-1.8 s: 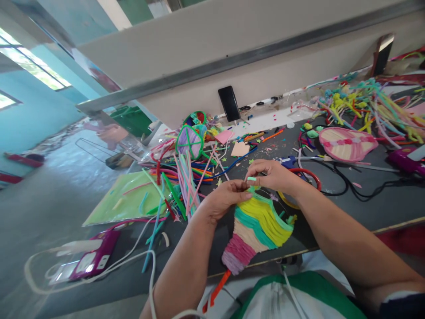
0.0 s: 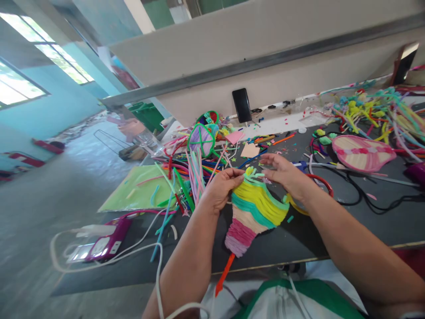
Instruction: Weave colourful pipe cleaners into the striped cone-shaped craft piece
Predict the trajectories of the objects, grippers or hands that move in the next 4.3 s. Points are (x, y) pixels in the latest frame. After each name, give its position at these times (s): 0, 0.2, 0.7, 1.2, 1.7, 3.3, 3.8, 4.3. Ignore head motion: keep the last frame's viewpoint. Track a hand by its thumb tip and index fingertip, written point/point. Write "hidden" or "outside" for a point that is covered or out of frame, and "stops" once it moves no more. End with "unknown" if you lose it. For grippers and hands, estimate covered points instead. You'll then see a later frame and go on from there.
striped woven pipe cleaner craft piece: (251, 214) (247, 198) (257, 193) (251, 201) (252, 203) (252, 204) stops
left hand: (247, 177)/(245, 173) (233, 167)/(231, 163) (231, 163)/(231, 159) (226, 170)/(227, 171) (228, 175)/(225, 177) (225, 176)/(223, 174) unknown
right hand: (262, 171)/(262, 158) (284, 149)/(287, 139) (275, 155)/(265, 153) (263, 167)/(261, 153) (262, 168)/(262, 155) (263, 170)/(261, 156) stops

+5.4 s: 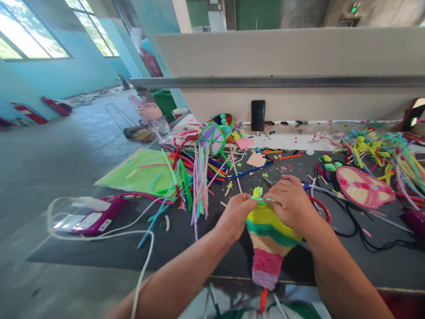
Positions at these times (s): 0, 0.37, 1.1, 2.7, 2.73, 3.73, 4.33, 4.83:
striped woven pipe cleaner craft piece: (270, 237) (269, 243) (265, 240) (275, 205) (272, 202) (267, 204) (264, 198) (264, 214)
left hand: (261, 203)/(257, 205) (257, 207)/(254, 210) (250, 205)/(246, 205) (255, 179)/(252, 174) (253, 177)/(249, 172) (251, 180)/(252, 171) (249, 176)/(249, 173) (261, 186)/(263, 186)
right hand: (272, 198)/(264, 202) (271, 203)/(262, 209) (285, 183)/(279, 174) (273, 181)/(254, 183) (270, 182)/(253, 182) (289, 172)/(287, 169) (294, 168)/(284, 162) (272, 180)/(266, 171)

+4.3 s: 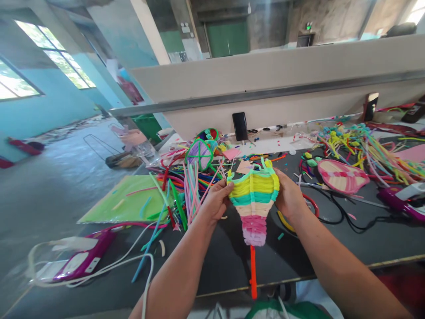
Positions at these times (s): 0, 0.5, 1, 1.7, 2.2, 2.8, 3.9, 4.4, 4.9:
striped woven pipe cleaner craft piece: (253, 203) (255, 218) (246, 217) (248, 221) (249, 224) (242, 211) (260, 223) (261, 225) (259, 227)
left hand: (236, 184)/(237, 182) (249, 192)/(251, 191) (249, 190)/(259, 191) (238, 185)/(240, 186) (238, 187)/(235, 187) (224, 181)/(222, 184) (249, 193)/(248, 187) (250, 194)/(247, 189) (251, 193)/(250, 192)
right hand: (274, 170)/(266, 166) (257, 185)/(251, 177) (261, 184)/(266, 188) (257, 187)/(264, 193) (258, 184)/(263, 193) (257, 183)/(254, 185) (260, 187)/(258, 190) (263, 191)/(257, 191) (261, 193)/(255, 194)

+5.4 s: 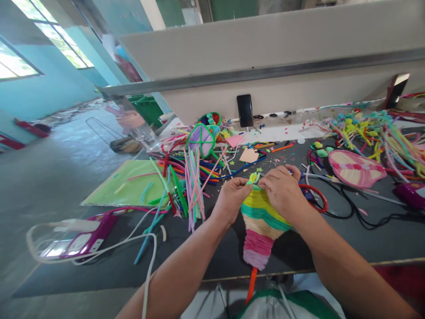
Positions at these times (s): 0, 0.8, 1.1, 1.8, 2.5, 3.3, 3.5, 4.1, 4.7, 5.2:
striped woven pipe cleaner craft piece: (262, 221) (262, 227) (261, 237) (264, 241) (264, 238) (246, 200) (246, 199) (250, 201) stops
left hand: (258, 186)/(254, 185) (255, 194)/(258, 192) (257, 200)/(254, 203) (266, 201)/(264, 201) (262, 198)/(262, 200) (227, 169)/(225, 167) (220, 165)/(234, 162) (222, 165)/(240, 165) (217, 162)/(236, 167) (222, 163)/(235, 166)
right hand: (266, 185)/(261, 188) (260, 187)/(260, 192) (254, 182)/(256, 187) (271, 187)/(271, 191) (269, 191)/(267, 192) (271, 166)/(264, 164) (269, 168)/(262, 167) (273, 168)/(265, 171) (278, 166)/(266, 169) (278, 167)/(266, 169)

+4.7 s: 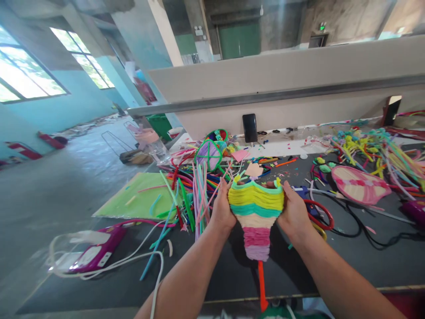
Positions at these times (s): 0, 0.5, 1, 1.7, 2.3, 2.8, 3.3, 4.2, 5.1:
striped woven pipe cleaner craft piece: (256, 215) (257, 217) (257, 219) (260, 221) stops
left hand: (227, 177)/(244, 182) (231, 179)/(242, 181) (235, 186)/(239, 185) (240, 186)/(242, 186) (244, 191)/(242, 189) (242, 190)/(241, 191) (241, 190)/(241, 192) (244, 188)/(250, 186) (241, 184)/(249, 189)
right hand: (283, 182)/(273, 185) (283, 183)/(272, 185) (282, 185)/(272, 185) (281, 187)/(273, 187) (272, 195)/(269, 191) (270, 199)/(270, 194) (270, 198)/(270, 192) (286, 185)/(271, 191) (282, 187)/(270, 192)

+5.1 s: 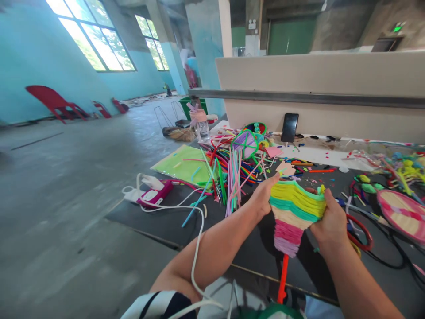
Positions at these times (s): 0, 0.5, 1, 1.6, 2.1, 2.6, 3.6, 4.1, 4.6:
striped woven pipe cleaner craft piece: (293, 214) (291, 214) (290, 208) (289, 203) (292, 206) (291, 208) (290, 207) (288, 209) (287, 210)
left hand: (280, 175)/(287, 182) (284, 182)/(284, 183) (276, 179)/(280, 179) (259, 167)/(258, 164) (245, 174)/(241, 168) (243, 185)/(247, 174) (224, 176)/(225, 175) (220, 173)/(223, 169) unknown
right hand: (323, 189)/(308, 190) (321, 191)/(308, 190) (310, 193)/(302, 185) (309, 194)/(304, 186) (310, 195)/(307, 186) (307, 195)/(304, 186) (307, 196)/(305, 186) (305, 195)/(302, 187) (304, 196)/(299, 187)

